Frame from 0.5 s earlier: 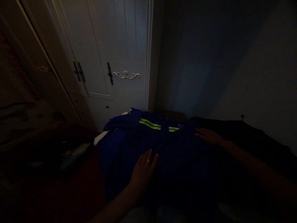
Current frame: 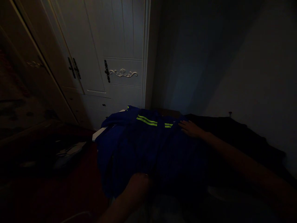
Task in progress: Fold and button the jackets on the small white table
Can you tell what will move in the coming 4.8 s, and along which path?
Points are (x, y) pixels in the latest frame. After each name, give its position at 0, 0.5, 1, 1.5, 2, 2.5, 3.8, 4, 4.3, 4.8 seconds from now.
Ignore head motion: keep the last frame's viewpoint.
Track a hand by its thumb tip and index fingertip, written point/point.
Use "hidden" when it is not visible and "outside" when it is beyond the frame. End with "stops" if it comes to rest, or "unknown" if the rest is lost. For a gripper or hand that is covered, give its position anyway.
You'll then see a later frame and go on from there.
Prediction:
blue jacket with neon stripes: (153, 152) (153, 150) (151, 151) (153, 152) (156, 152) (160, 152) (157, 157) (158, 155) (156, 154) (154, 153)
left hand: (145, 185)/(149, 189) (166, 168)/(163, 150) (113, 119)/(111, 119) unknown
right hand: (182, 130)/(179, 125) (174, 127)/(175, 123) (175, 126)/(176, 123) (170, 137)/(169, 131) (174, 145)/(172, 137) (185, 151)/(176, 150) (188, 221)/(182, 206) (173, 170)/(169, 166) (151, 127)/(153, 128) (155, 124)/(159, 128)

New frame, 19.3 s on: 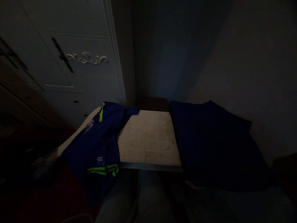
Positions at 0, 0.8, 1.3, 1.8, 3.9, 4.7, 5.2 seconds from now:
blue jacket with neon stripes and white lettering: (97, 146) (97, 146) (93, 146) (94, 142) (114, 140) (117, 141) (128, 130)

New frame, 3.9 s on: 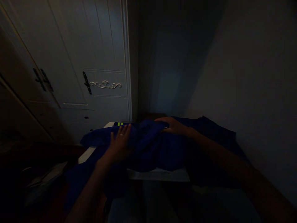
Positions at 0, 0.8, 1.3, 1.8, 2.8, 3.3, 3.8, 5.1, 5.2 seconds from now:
blue jacket with neon stripes and white lettering: (135, 149) (139, 149) (144, 141) (148, 135) (147, 154) (143, 155) (137, 157) stops
left hand: (131, 147)/(130, 127) (117, 143)/(118, 143) unknown
right hand: (160, 132)/(154, 122) (197, 132)/(188, 132) unknown

